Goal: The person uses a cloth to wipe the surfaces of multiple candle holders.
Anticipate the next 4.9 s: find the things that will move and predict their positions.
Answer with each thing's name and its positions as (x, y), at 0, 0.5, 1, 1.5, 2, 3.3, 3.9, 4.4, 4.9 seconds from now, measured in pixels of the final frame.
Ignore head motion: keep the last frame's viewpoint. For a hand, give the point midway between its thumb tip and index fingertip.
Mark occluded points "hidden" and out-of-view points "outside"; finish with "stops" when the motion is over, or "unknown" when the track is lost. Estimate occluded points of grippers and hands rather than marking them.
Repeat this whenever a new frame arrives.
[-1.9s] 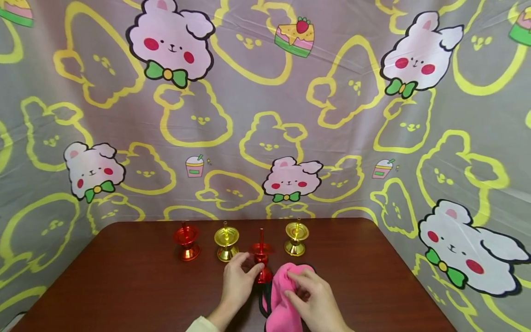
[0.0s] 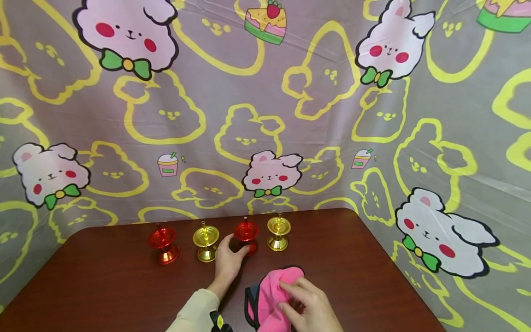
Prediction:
gold candle holder: (279, 232) (279, 232) (279, 232) (280, 231) (283, 234) (245, 284) (239, 288) (239, 285) (246, 293)
pink cloth: (273, 298) (280, 298) (296, 299) (307, 298) (308, 298) (275, 290) (267, 293) stops
left hand: (242, 242) (263, 256) (277, 241) (282, 236) (283, 238) (247, 283) (242, 289) (243, 287) (248, 294)
right hand: (278, 298) (287, 293) (303, 295) (315, 297) (315, 294) (267, 255) (252, 265) (252, 277) (256, 286)

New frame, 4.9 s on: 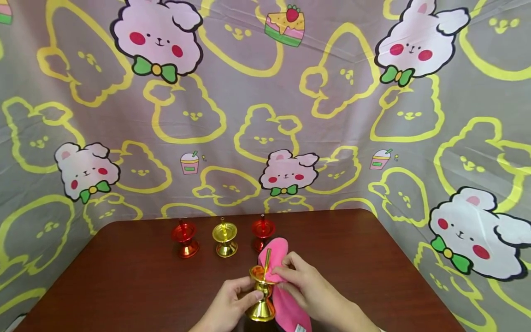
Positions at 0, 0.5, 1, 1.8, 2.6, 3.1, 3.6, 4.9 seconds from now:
gold candle holder: (263, 290) (265, 289) (266, 286) (267, 277) (267, 291) (268, 288) (267, 286) (265, 277)
right hand: (273, 283) (273, 280) (274, 278) (277, 269) (274, 279) (274, 277) (275, 278) (274, 269)

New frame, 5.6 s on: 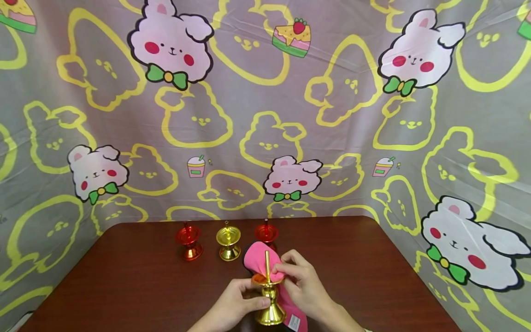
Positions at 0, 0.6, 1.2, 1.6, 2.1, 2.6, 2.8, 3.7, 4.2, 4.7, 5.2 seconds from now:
gold candle holder: (269, 292) (268, 287) (266, 287) (266, 285) (264, 281) (266, 286) (266, 286) (262, 283) (261, 282) (258, 284) (254, 287)
pink cloth: (282, 289) (280, 288) (278, 288) (280, 282) (282, 268) (278, 285) (278, 286) (276, 290) (275, 290) (277, 291) (271, 289)
left hand: (272, 296) (272, 293) (270, 291) (267, 292) (266, 288) (262, 289) (264, 290) (264, 285) (264, 287) (260, 290) (256, 292)
right hand: (277, 277) (276, 274) (274, 277) (274, 278) (273, 277) (273, 269) (272, 268) (271, 275) (269, 275) (271, 284) (265, 285)

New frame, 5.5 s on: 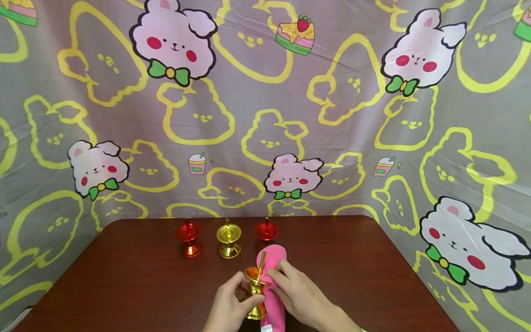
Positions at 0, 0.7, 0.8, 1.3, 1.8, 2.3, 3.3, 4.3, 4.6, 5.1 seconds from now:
gold candle holder: (256, 289) (260, 283) (261, 282) (265, 277) (266, 287) (267, 285) (264, 281) (254, 274) (251, 269) (258, 271)
left hand: (260, 293) (264, 288) (265, 287) (264, 280) (268, 293) (269, 290) (264, 288) (256, 279) (253, 272) (260, 273)
right hand: (266, 284) (270, 280) (271, 280) (275, 272) (275, 279) (275, 278) (276, 281) (271, 271) stops

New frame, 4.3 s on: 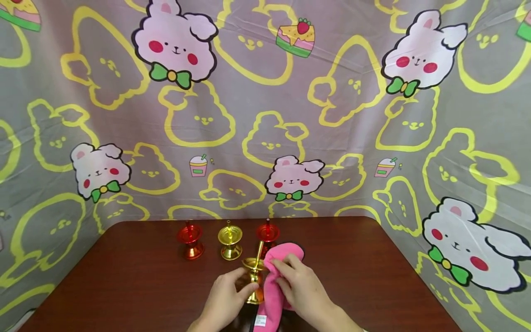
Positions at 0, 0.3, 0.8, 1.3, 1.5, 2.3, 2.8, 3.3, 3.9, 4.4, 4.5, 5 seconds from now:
gold candle holder: (256, 276) (252, 270) (260, 273) (260, 275) (261, 274) (260, 282) (261, 282) (264, 280) (264, 280) (264, 273) (264, 275) (267, 286)
pink cloth: (273, 289) (273, 288) (278, 293) (280, 295) (280, 294) (280, 297) (281, 298) (281, 301) (278, 302) (281, 296) (282, 297) (284, 302)
right hand: (272, 273) (277, 271) (275, 271) (272, 275) (273, 275) (271, 283) (271, 285) (272, 285) (268, 286) (274, 276) (276, 277) (276, 286)

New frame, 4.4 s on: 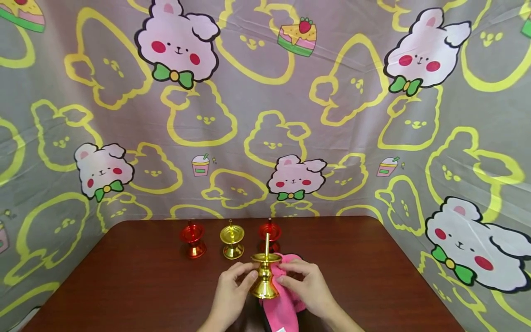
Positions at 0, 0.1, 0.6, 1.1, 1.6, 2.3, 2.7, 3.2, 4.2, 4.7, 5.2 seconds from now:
gold candle holder: (265, 272) (266, 274) (269, 285) (270, 283) (270, 278) (268, 278) (266, 277) (267, 272) (267, 277) stops
left hand: (260, 271) (260, 273) (265, 284) (268, 282) (269, 278) (268, 280) (266, 280) (263, 270) (264, 276) (268, 274) (270, 274)

